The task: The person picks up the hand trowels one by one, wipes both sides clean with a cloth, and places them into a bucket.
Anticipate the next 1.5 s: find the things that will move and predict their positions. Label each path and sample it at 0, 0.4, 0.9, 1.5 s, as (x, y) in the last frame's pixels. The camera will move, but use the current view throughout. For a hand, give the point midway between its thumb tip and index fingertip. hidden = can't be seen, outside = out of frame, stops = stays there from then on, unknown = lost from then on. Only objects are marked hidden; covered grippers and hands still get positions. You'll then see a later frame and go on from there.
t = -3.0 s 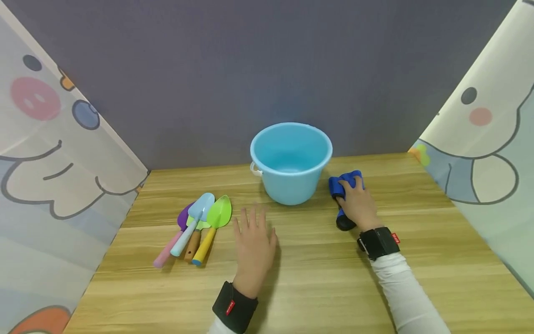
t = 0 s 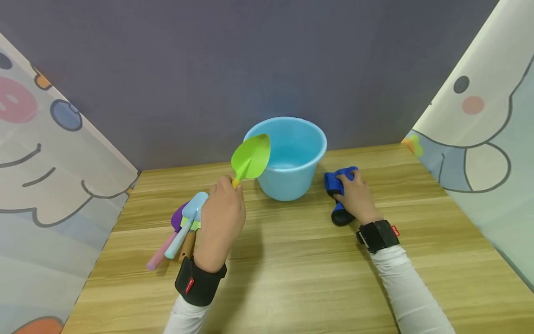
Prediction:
green trowel with yellow handle: (243, 172) (255, 159) stops
blue cloth with black trim: (342, 191) (342, 191) (341, 192) (349, 171)
left hand: (232, 186) (246, 173) stops
right hand: (340, 186) (340, 185) (341, 186) (352, 165)

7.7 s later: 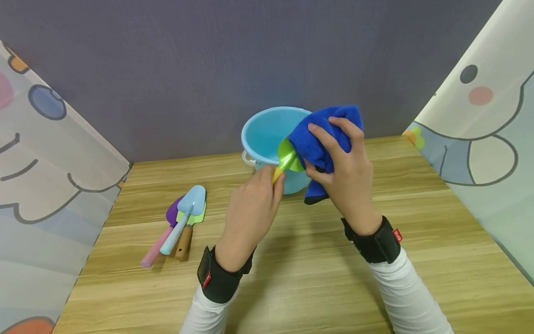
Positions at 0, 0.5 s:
right hand: (311, 142) (321, 135)

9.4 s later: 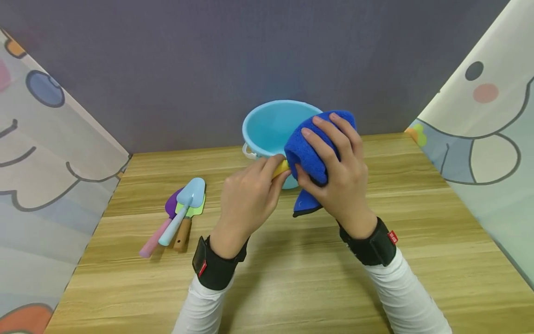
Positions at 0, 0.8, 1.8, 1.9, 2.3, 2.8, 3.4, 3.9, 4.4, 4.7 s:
green trowel with yellow handle: (288, 163) (291, 164) (295, 165) (295, 165) (297, 165) (299, 165) (301, 167) (303, 168) stops
blue cloth with black trim: (320, 153) (325, 153) (332, 152) (332, 152) (337, 152) (341, 151) (349, 150) (354, 149) (361, 149) (361, 149)
left hand: (286, 166) (288, 167) (289, 169) (289, 169) (290, 170) (291, 171) stops
right hand: (303, 147) (309, 146) (317, 145) (317, 145) (322, 143) (329, 141) (339, 139) (350, 136) (364, 127) (365, 126)

